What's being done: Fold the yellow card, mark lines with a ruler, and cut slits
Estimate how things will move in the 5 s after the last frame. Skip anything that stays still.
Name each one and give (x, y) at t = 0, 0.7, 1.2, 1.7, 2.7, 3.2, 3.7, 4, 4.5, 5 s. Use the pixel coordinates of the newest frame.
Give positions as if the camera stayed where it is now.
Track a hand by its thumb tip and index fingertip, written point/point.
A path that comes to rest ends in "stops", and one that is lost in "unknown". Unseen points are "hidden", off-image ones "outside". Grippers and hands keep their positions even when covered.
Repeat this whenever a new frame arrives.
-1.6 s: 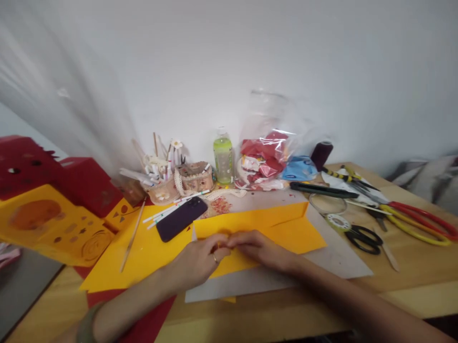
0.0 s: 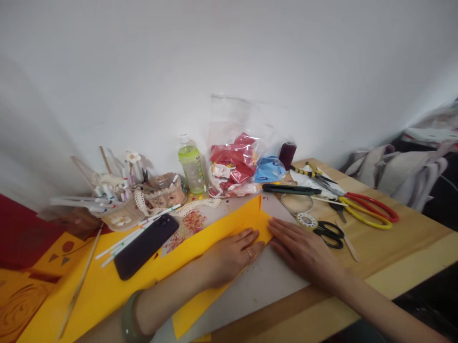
left hand: (251, 258)/(262, 243) (255, 258)/(263, 242) (256, 261)/(264, 240) (259, 265)/(266, 241) (262, 298)/(274, 261) (264, 289)/(270, 255) (255, 259)/(264, 243) (255, 259)/(263, 244) (254, 261)/(262, 243) (251, 257)/(258, 241)
right hand: (272, 242)/(263, 228) (265, 252)/(255, 227) (273, 233)/(260, 220) (265, 234)/(254, 218) (268, 229)/(277, 239) (268, 226)/(275, 231) (271, 233)/(264, 230) (265, 258)/(254, 227) (296, 195)/(290, 193) (270, 191)/(270, 183)

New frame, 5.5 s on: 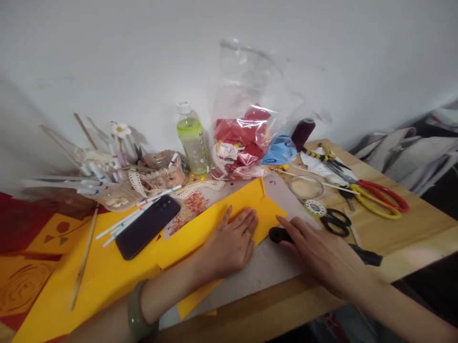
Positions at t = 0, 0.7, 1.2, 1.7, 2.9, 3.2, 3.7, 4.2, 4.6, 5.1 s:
creased yellow card: (215, 234) (215, 235) (217, 236) (217, 235) (215, 230) (219, 226) (218, 225) (216, 227) stops
long dark green-black craft tool: (322, 245) (325, 233) (334, 240) (331, 243) (300, 242) (297, 236) (283, 264) (278, 273) (256, 295) (247, 306)
left hand: (256, 243)/(260, 220) (255, 242)/(260, 220) (255, 243)/(260, 220) (255, 243)/(259, 220) (251, 230)/(254, 212) (217, 250)/(232, 243) (202, 269)/(218, 253) (201, 269)/(218, 252) (203, 269)/(217, 253) (200, 264)/(212, 241)
right hand: (281, 241)/(275, 221) (287, 224)/(284, 207) (290, 226)/(289, 210) (290, 230)/(286, 212) (264, 237)/(256, 221) (262, 230)/(256, 215) (246, 255)/(240, 235) (247, 256)/(241, 236) (224, 278)/(220, 252) (214, 293)/(209, 266)

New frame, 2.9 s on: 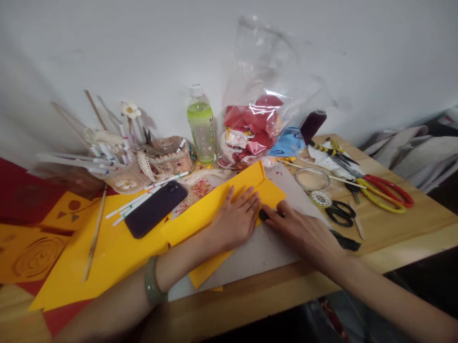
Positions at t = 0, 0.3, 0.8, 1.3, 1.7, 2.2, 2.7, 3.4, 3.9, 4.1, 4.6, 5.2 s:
creased yellow card: (222, 215) (226, 211) (225, 211) (222, 212) (222, 213) (220, 213) (220, 212) (218, 212) (224, 212) (223, 211) (232, 207) (250, 227)
long dark green-black craft tool: (306, 229) (303, 223) (289, 248) (284, 256) (264, 273) (257, 281) (268, 281) (256, 296) (325, 206) (340, 186) (341, 176) (327, 174)
left hand: (257, 217)/(261, 201) (224, 233)/(239, 228) (209, 250)/(224, 237) (208, 250)/(224, 236) (210, 251)/(223, 237) (207, 245)/(219, 225) (211, 244)/(220, 225) (209, 245)/(219, 225) (210, 244)/(223, 229) (203, 245)/(221, 239) (248, 235)/(242, 199) (261, 272)/(260, 253)
right hand: (269, 223)/(262, 209) (268, 218)/(262, 203) (251, 239)/(246, 221) (252, 240)/(247, 222) (230, 258)/(226, 236) (221, 271)/(217, 247) (222, 275)/(215, 252) (205, 289)/(201, 263) (286, 197)/(284, 187) (302, 178)/(298, 167) (289, 169)/(284, 156) (282, 233)/(265, 203)

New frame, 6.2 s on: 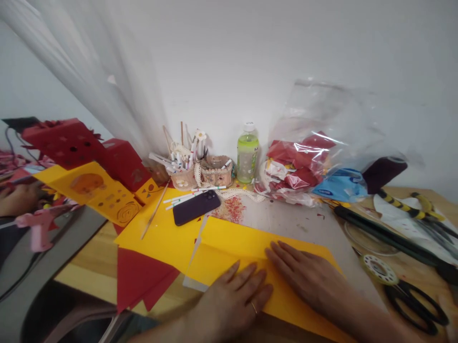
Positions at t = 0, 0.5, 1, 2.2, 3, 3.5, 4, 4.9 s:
creased yellow card: (268, 272) (267, 281) (258, 274) (275, 235) (262, 280) (278, 281) (275, 201) (268, 270)
left hand: (262, 308)/(270, 288) (260, 320)/(262, 291) (228, 233)/(243, 213) (232, 242)/(231, 238) (213, 238)/(235, 238) (225, 228)/(237, 228) (230, 226)/(226, 233) (221, 246)/(227, 250)
right hand: (296, 259)/(269, 246) (278, 306)/(263, 279) (321, 315)/(286, 288) (312, 265)/(321, 277) (326, 275)/(302, 255) (307, 253)/(295, 243) (304, 240)/(314, 254) (320, 276)/(307, 262)

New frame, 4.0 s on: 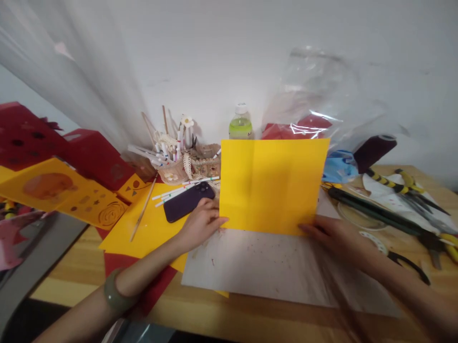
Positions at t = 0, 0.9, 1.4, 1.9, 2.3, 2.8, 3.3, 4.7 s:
creased yellow card: (272, 189) (276, 265) (278, 278) (270, 248) (274, 279) (318, 296) (306, 269) (296, 242)
left hand: (227, 219)/(223, 226) (220, 241)/(226, 245) (224, 340)/(240, 320) (219, 272)/(211, 285) (220, 203)/(232, 197) (240, 205)/(242, 192) (224, 205)/(220, 207) (229, 223)/(226, 227)
right hand: (302, 225)/(311, 238) (320, 259)/(308, 247) (341, 323)/(302, 297) (313, 279)/(310, 275) (346, 310)/(322, 297) outside/(364, 328) outside (364, 240)/(349, 235)

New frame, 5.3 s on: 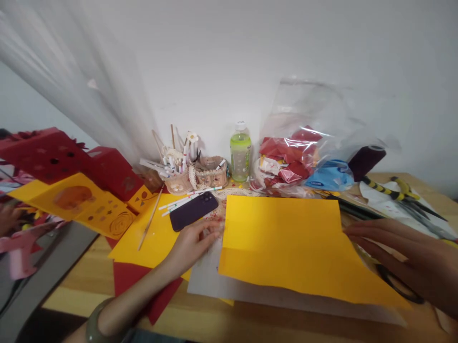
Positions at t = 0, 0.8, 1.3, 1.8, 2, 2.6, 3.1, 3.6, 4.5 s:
creased yellow card: (290, 246) (259, 231) stops
clear stencil ruler: hidden hidden hidden (249, 206) (247, 247) (275, 252) (268, 271) stops
left hand: (219, 234)/(222, 227) (197, 236)/(204, 238) (194, 168)/(194, 155) (209, 197)/(214, 202) (224, 235)/(228, 236) (232, 287)/(234, 274) (235, 291)/(232, 290) (233, 282)/(238, 276) (235, 285)/(238, 273)

